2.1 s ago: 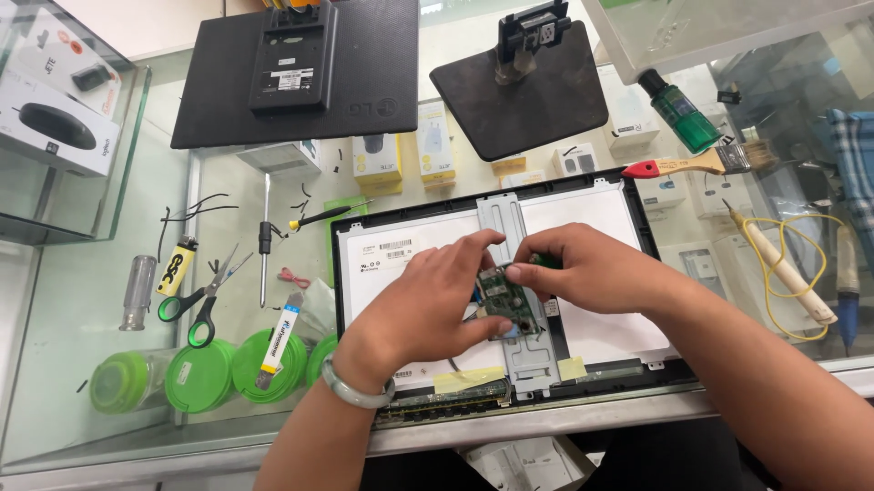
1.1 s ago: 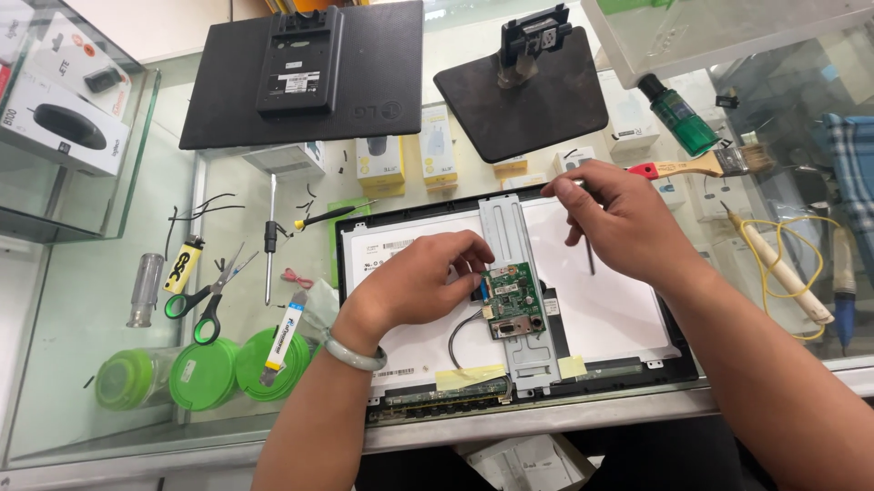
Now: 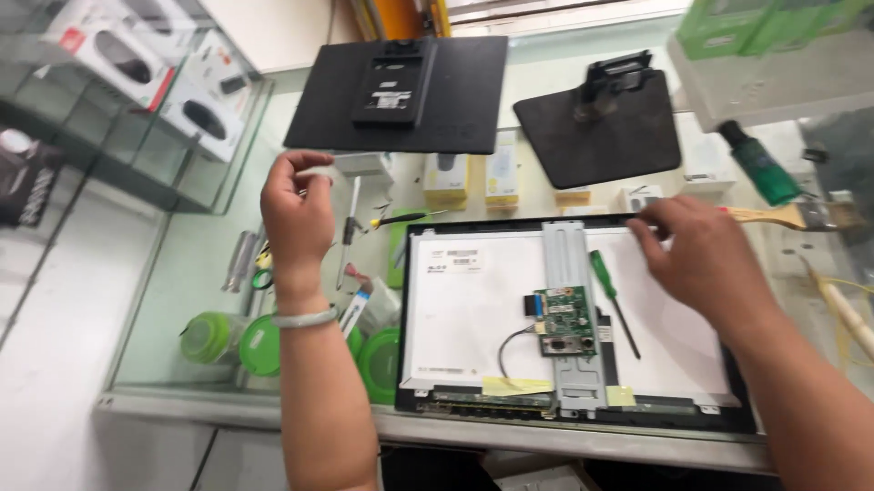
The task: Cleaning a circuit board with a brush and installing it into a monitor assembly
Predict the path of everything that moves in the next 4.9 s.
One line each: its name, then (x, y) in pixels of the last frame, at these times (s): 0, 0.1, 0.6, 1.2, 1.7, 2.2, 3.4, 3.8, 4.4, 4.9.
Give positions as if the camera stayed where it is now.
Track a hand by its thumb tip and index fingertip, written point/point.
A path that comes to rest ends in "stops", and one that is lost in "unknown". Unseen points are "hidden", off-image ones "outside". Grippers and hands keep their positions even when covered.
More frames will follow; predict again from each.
flat white, blue and yellow pry tool: (354, 312) (354, 312) (358, 309) (362, 305) (475, 248) hidden (504, 290) (505, 293) (515, 292) (518, 291)
left hand: (317, 181)/(327, 165) (324, 185)/(335, 172) (379, 290)/(357, 256) (369, 285)/(367, 251) (458, 259)/(472, 241) (573, 256)/(569, 240) (485, 292)/(484, 308) (500, 286)/(500, 308) (509, 283)/(509, 308) (509, 283)/(510, 307)
right hand: (635, 226)/(641, 223) (633, 225)/(641, 225) (617, 234)/(627, 235) (609, 241)/(619, 242) (594, 245)/(600, 250) (561, 293)/(558, 294) (575, 287)/(572, 286) (576, 286)/(573, 285) (580, 282)/(583, 287) (583, 282)/(588, 289)

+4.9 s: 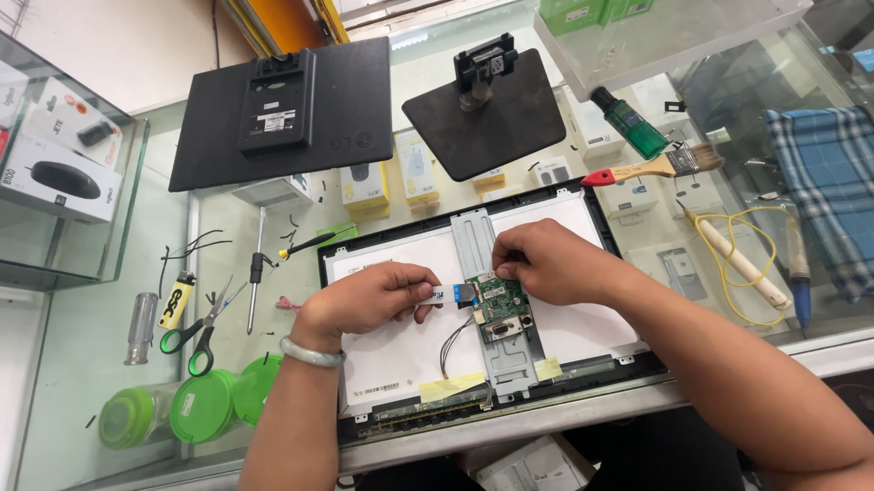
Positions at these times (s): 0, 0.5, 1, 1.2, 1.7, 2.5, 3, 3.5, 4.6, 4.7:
flat white, blue and yellow pry tool: (434, 295) (438, 300) (437, 298) (438, 298) (440, 287) (340, 277) (338, 285) stops
left hand: (428, 287)/(435, 310) (433, 298)/(440, 316) (428, 295)/(440, 314) (434, 297)/(452, 304) (465, 295)/(463, 287) (333, 250)/(340, 255) (455, 307)/(448, 285) (460, 300)/(456, 295) (473, 294)/(473, 287) (470, 294)/(470, 288)

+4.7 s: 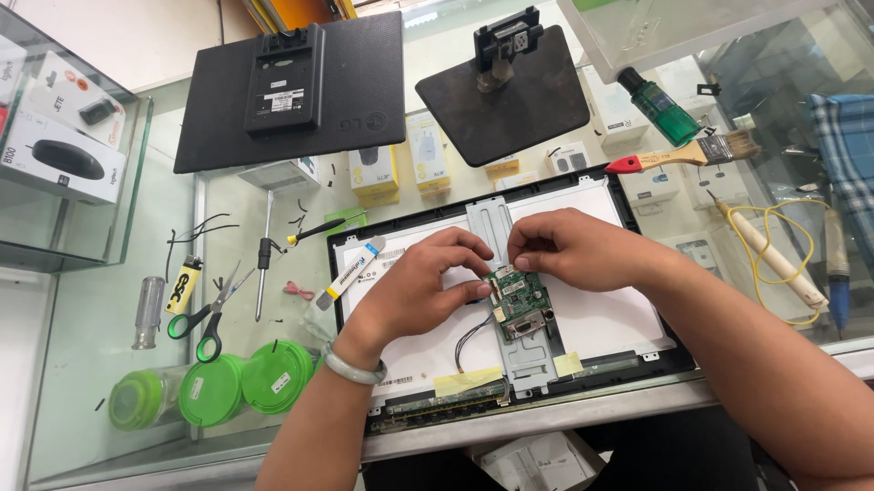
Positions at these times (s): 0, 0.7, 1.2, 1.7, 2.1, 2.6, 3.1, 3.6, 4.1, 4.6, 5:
thin grey wire with white plug: (460, 340) (460, 340) (458, 358) (457, 354) (457, 347) stops
left hand: (488, 286)/(488, 279) (496, 282)/(488, 278) (486, 320)/(485, 316) (485, 316)/(480, 313) (485, 314)/(480, 311) (491, 319)/(490, 317) (493, 319)/(490, 320) (483, 309)/(482, 309) (489, 318)/(489, 312) stops
right hand: (518, 257)/(518, 266) (513, 271)/(509, 273) (516, 270)/(516, 276) (519, 275)/(518, 281) (516, 286)/(515, 279) (523, 279)/(520, 291) (531, 282)/(522, 294) (524, 294)/(505, 272) (531, 296)/(516, 284) (527, 320)/(513, 300) (528, 304)/(514, 287)

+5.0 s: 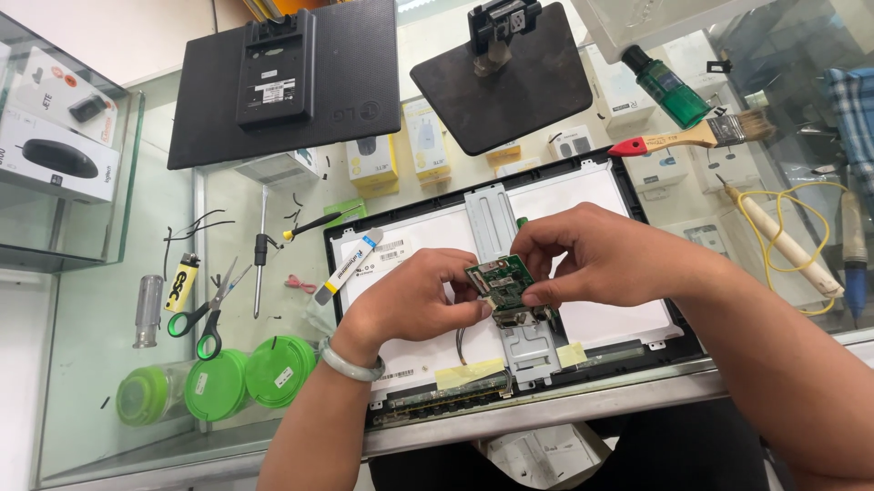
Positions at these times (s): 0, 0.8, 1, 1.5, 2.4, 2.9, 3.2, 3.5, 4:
green circuit board: (507, 289) (509, 284) (464, 277) (404, 291) (443, 285) (446, 284) (437, 300) (421, 299) (422, 308)
thin grey wire with white plug: (460, 337) (463, 329) (446, 335) (438, 340) (458, 351) stops
left hand: (489, 307)/(483, 303) (487, 300)/(492, 269) (461, 289)/(466, 206) (399, 283)/(418, 244) (446, 271)/(449, 266) (453, 269)/(455, 267) (393, 280)/(449, 250) (400, 286)/(440, 252) (404, 292)/(444, 260)
right hand: (529, 296)/(515, 278) (525, 269)/(498, 264) (504, 233)/(498, 222) (475, 325)/(465, 306) (459, 321)/(445, 320) (454, 314)/(447, 320) (458, 332)/(459, 323) (442, 333)/(451, 329) (456, 334)/(437, 348)

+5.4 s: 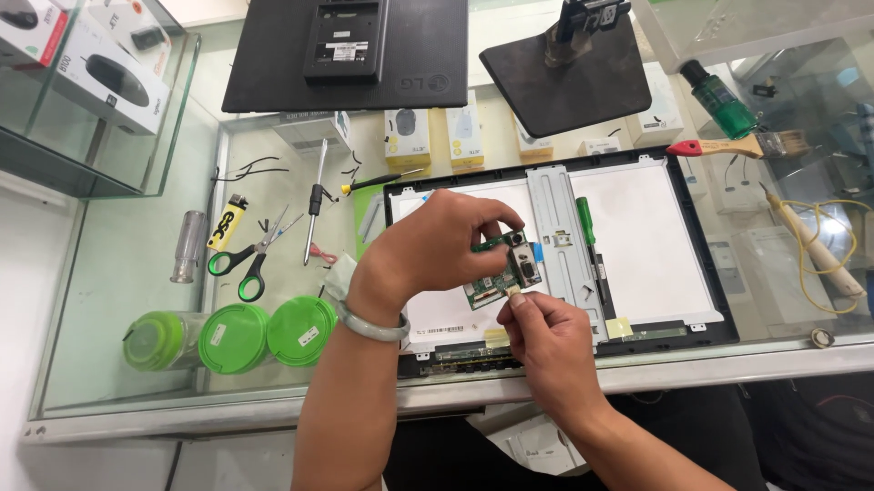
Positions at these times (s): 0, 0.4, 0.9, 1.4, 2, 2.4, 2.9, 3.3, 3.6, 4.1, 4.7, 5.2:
green circuit board: (500, 270) (510, 268) (474, 216) (490, 214) (542, 222) (565, 187) (569, 187) (574, 187) (575, 185) (587, 206) stops
left hand: (499, 250)/(519, 230) (509, 246)/(531, 231) (462, 188)/(480, 167) (476, 189)/(492, 168) (541, 201)/(543, 172) (566, 251)/(539, 138) (557, 229)/(545, 151) (560, 228)/(547, 148) (560, 230)/(546, 144) (573, 252)/(562, 159) (575, 253)/(561, 165) (569, 247)/(558, 162)
right hand: (515, 297)/(501, 328) (523, 296)/(507, 329) (514, 303)/(498, 337) (538, 298)/(541, 277) (577, 227)/(554, 180) (606, 206)/(598, 167) (605, 210)/(604, 170) (608, 213)/(608, 173) (617, 234)/(611, 156) (619, 262)/(619, 166) (624, 249)/(627, 163) (618, 239)/(625, 158)

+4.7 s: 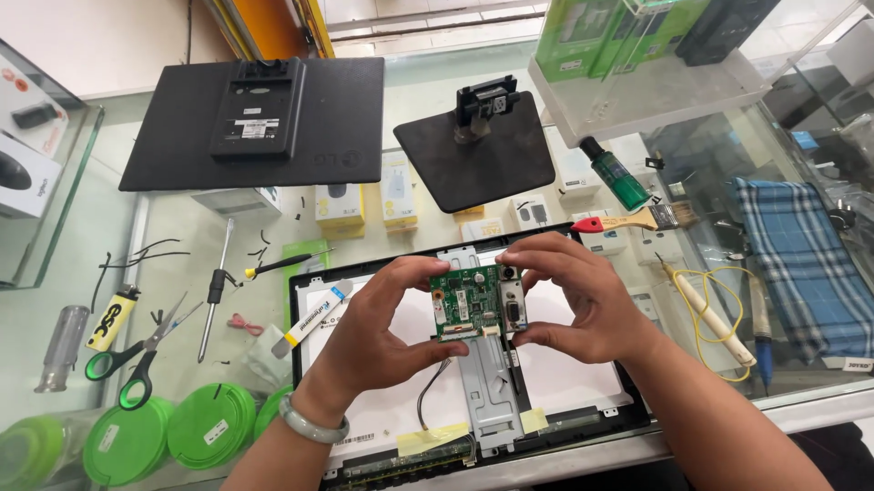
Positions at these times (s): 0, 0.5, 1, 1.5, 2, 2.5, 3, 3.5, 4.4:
green circuit board: (477, 301) (476, 297) (469, 306) (485, 315) (466, 325) (469, 304) (486, 313) (478, 313) (483, 265)
left hand: (464, 350)/(444, 262) (459, 343)/(440, 260) (457, 359)/(440, 266) (485, 343)/(481, 267) (481, 364)/(465, 290) (462, 355)/(443, 262) (468, 359)/(451, 270) (466, 371)/(442, 270) (441, 301)/(448, 237)
right hand: (514, 342)/(509, 257) (511, 329)/(508, 251) (503, 352)/(498, 263) (479, 359)/(495, 278) (491, 389)/(498, 255) (480, 347)/(490, 264) (498, 353)/(503, 271) (492, 354)/(495, 267) (532, 244)/(480, 298)

